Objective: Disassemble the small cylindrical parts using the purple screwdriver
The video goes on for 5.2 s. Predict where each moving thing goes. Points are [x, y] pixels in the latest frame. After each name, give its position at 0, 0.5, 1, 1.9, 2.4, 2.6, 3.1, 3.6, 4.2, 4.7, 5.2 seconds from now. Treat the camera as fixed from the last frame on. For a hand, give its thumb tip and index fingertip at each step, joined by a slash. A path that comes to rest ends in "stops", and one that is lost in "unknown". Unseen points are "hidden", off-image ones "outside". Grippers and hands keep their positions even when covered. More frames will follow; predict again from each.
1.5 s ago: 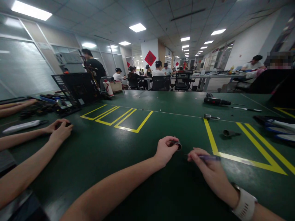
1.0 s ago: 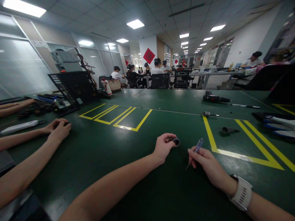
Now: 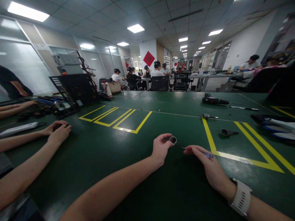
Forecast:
purple screwdriver: [201, 153] [198, 149] [199, 152] [197, 157] [201, 158] [203, 157] [201, 154] [196, 155] [192, 158] stops
dark cylindrical part with metal rim: [173, 141] [169, 133] [175, 140] [176, 142] [176, 141] [175, 140] [175, 141] [177, 143] stops
left hand: [172, 142]/[172, 135] [168, 136]/[167, 129] [174, 141]/[174, 135] [175, 143]/[175, 136] [175, 142]/[175, 136] [173, 140]/[174, 135] [174, 143]/[174, 136] [177, 144]/[176, 138] [175, 143]/[175, 141] stops
right hand: [192, 147]/[186, 148] [190, 145]/[186, 146] [190, 146]/[186, 148] [187, 151]/[183, 156] [190, 151]/[190, 163] [191, 149]/[191, 161] [194, 149]/[187, 153] [188, 152]/[182, 148] [185, 158]/[179, 150] stops

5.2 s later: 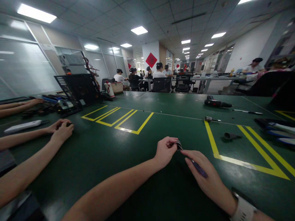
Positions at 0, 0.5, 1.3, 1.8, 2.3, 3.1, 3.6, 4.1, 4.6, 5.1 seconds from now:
purple screwdriver: [194, 163] [194, 162] [208, 172] [210, 156] [206, 159] [203, 162] [201, 159] [201, 162] [199, 163] [198, 164]
dark cylindrical part with metal rim: [178, 145] [178, 146] [180, 155] [178, 153] [176, 151] stops
left hand: [177, 145]/[178, 143] [177, 145]/[177, 144] [181, 157]/[183, 155] [194, 175]/[180, 162] [182, 155]/[178, 152] [181, 154]/[178, 155] [181, 154]/[178, 156] [181, 155]/[178, 156] [182, 153]/[177, 154] [181, 152]/[177, 154]
right hand: [187, 162]/[180, 152] [188, 162]/[181, 152] [197, 166]/[193, 171] [201, 145]/[208, 161] [197, 157]/[196, 157] [192, 159]/[187, 160] [192, 156]/[187, 159] [191, 159]/[187, 162] [190, 161]/[185, 162] [189, 161]/[185, 163]

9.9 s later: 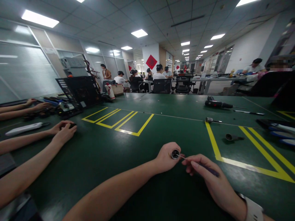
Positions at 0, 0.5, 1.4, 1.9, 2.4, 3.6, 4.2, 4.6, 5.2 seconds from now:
purple screwdriver: [199, 166] [198, 167] [198, 167] [199, 169] [204, 168] [202, 169] [204, 169] [204, 168] [201, 165]
right hand: [191, 162]/[186, 162] [191, 164]/[185, 165] [191, 164]/[185, 166] [191, 165]/[186, 167] [196, 162]/[192, 167] [191, 166]/[188, 171] [194, 164]/[192, 170] [195, 163]/[190, 167] [193, 160]/[189, 165]

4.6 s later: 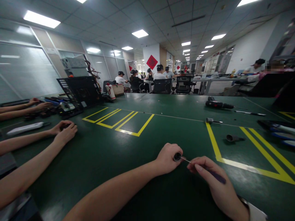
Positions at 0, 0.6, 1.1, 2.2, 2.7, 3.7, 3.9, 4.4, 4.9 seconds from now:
purple screwdriver: [205, 169] [202, 166] [202, 170] [201, 164] [201, 168] [200, 169] [205, 170] [208, 168] [205, 164]
dark cylindrical part with metal rim: [177, 157] [177, 156] [177, 156] [176, 156] [177, 156] [177, 156] [179, 158] [182, 164] [178, 155]
left hand: [184, 160]/[181, 158] [184, 160]/[180, 159] [184, 160]/[181, 159] [183, 159]/[179, 158] [184, 160]/[180, 159] [185, 160]/[181, 158] [186, 162]/[182, 158] [189, 169]/[184, 159] [186, 162]/[184, 154]
right hand: [195, 164]/[191, 168] [193, 161]/[189, 166] [191, 165]/[186, 166] [193, 159]/[189, 162] [191, 164]/[187, 167] [192, 166]/[186, 168] [194, 164]/[190, 168] [197, 161]/[195, 170] [197, 158]/[193, 164]

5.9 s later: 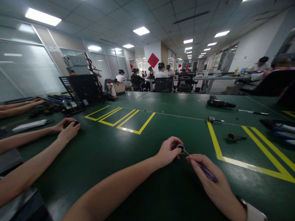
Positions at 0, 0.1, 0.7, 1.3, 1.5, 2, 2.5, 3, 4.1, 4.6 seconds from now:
purple screwdriver: [200, 166] [200, 166] [199, 168] [198, 168] [198, 168] [201, 166] [203, 165] [204, 164] [205, 161] [204, 165]
left hand: [183, 150]/[183, 144] [183, 150]/[183, 145] [182, 150]/[183, 145] [181, 148]/[183, 145] [181, 148]/[183, 145] [184, 156]/[185, 143] [186, 160]/[183, 147] stops
right hand: [192, 163]/[187, 161] [192, 164]/[188, 162] [191, 166]/[186, 161] [191, 167]/[186, 162] [191, 167]/[186, 162] [192, 163]/[188, 162] [193, 160]/[190, 162] [194, 158]/[190, 160] [198, 156]/[194, 160] [195, 160]/[192, 164]

